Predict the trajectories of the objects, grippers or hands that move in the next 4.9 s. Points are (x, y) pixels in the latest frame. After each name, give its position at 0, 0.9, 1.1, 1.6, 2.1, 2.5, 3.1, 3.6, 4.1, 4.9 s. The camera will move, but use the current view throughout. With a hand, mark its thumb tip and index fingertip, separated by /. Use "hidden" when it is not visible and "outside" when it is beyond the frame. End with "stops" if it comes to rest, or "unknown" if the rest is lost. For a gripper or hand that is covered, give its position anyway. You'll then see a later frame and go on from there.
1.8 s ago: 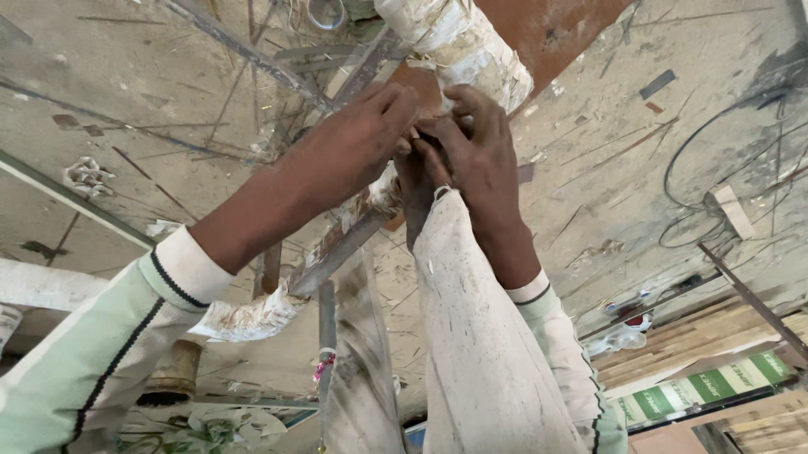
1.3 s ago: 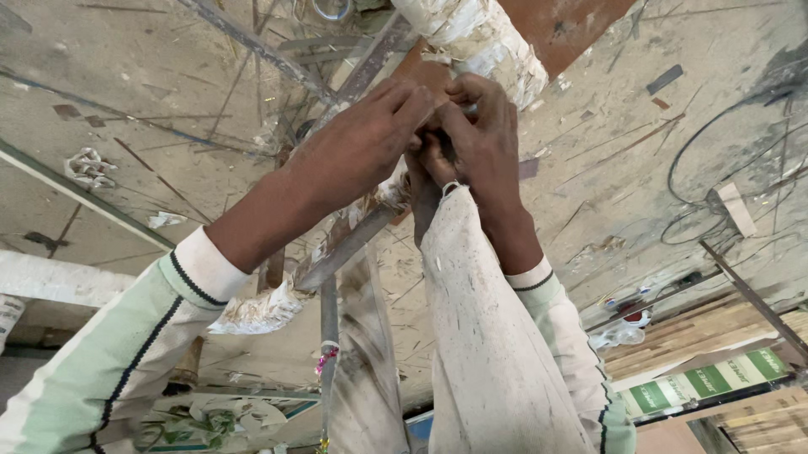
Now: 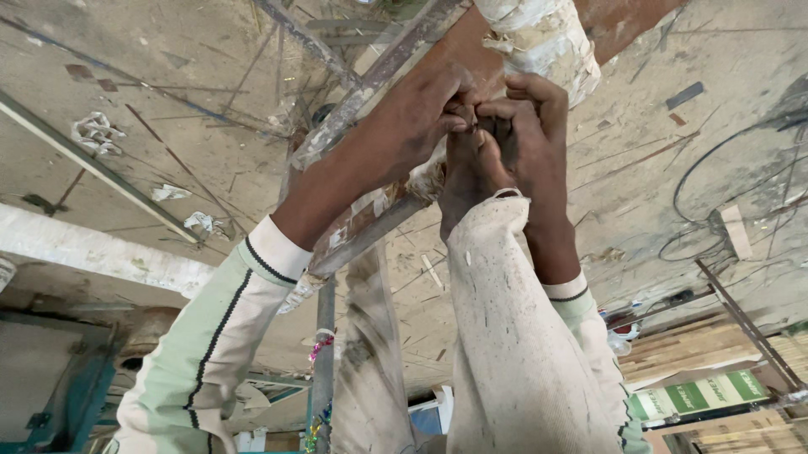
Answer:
left hand: (467, 127)/(464, 98) (472, 127)/(472, 104) (473, 127)/(475, 101) (474, 136)/(496, 107) (476, 142)/(503, 124) (488, 141)/(510, 116) (409, 159)/(394, 122) (312, 241)/(304, 226) (312, 237)/(314, 230) (531, 194)/(551, 158)
right hand: (486, 131)/(486, 113) (492, 123)/(500, 121) (508, 121)/(510, 118) (551, 127)/(546, 131) (566, 126)/(566, 128) (538, 144)/(541, 133) (549, 137)/(553, 144) (583, 136)/(569, 156) (570, 141)/(562, 133) (563, 174)/(574, 160)

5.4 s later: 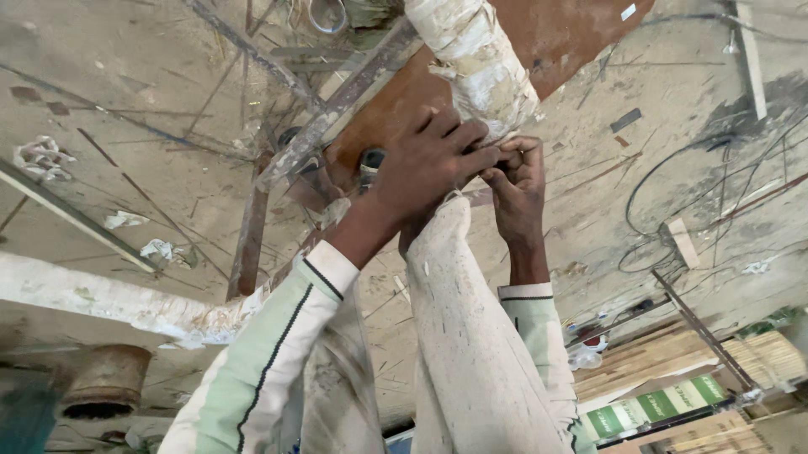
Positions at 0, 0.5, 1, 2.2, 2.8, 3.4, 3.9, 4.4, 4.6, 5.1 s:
left hand: (477, 166)/(492, 153) (486, 165)/(509, 152) (482, 157)/(490, 137) (486, 166)/(486, 146) (483, 154)/(480, 139) (471, 137)/(482, 118) (299, 201)/(301, 196) (292, 225)/(296, 227) stops
right hand: (484, 168)/(506, 147) (487, 166)/(508, 148) (483, 164)/(504, 143) (483, 168)/(503, 155) (483, 171)/(502, 154) (494, 161)/(494, 143) (497, 151)/(489, 150) (502, 155)/(498, 154) (500, 152)/(494, 156) (512, 148)/(504, 151)

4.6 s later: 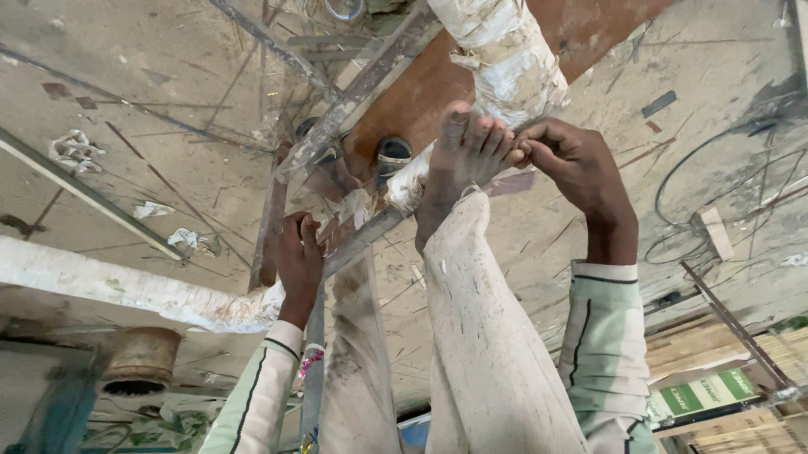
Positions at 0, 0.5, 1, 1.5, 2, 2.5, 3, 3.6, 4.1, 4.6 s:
left hand: (306, 218)/(311, 218) (307, 217)/(311, 217) (310, 220)/(315, 225) (309, 219)/(314, 222) (315, 223)/(318, 225) (254, 268)/(215, 253) (153, 277)/(107, 314) (145, 284)/(95, 321) (139, 293)/(92, 332) (144, 296)/(92, 333)
right hand: (524, 144)/(517, 148) (537, 139)/(528, 142) (528, 145)/(522, 150) (536, 128)/(512, 153) (534, 141)/(530, 152) (541, 144)/(532, 152) (513, 227)/(513, 210) (502, 250)/(505, 243) (541, 280)/(526, 268) (532, 304)/(537, 279)

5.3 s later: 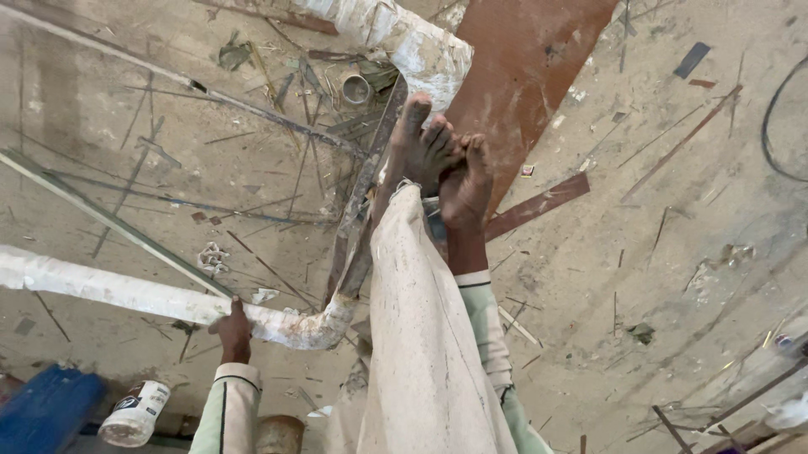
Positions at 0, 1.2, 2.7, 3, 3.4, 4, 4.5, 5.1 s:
right hand: (479, 138)/(468, 141) (442, 142)/(448, 128) (419, 115)/(427, 82) (421, 111)/(428, 81) (433, 93)/(427, 80) (424, 106)/(420, 75) (425, 100)/(422, 86) (427, 88)/(421, 87)

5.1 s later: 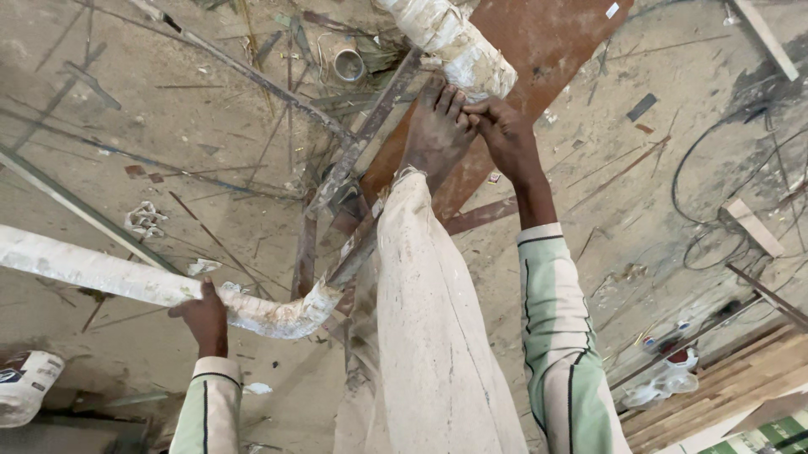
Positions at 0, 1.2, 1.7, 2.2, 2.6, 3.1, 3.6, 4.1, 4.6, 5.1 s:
left hand: (206, 274)/(166, 311) (208, 272)/(173, 307) (181, 271)/(168, 293) (419, 153)/(412, 105) (410, 141)/(405, 118) (416, 140)/(414, 131) (416, 143)/(412, 137) (420, 149)/(411, 139) (422, 148)/(418, 138) (421, 149)/(420, 138)
right hand: (473, 116)/(465, 113) (464, 125)/(463, 111) (439, 131)/(433, 116) (427, 131)/(420, 122) (427, 140)/(435, 129) (428, 141)/(433, 131) (423, 150)/(426, 141) (424, 156)/(427, 153) (430, 149)/(437, 144) (436, 148)/(438, 142)

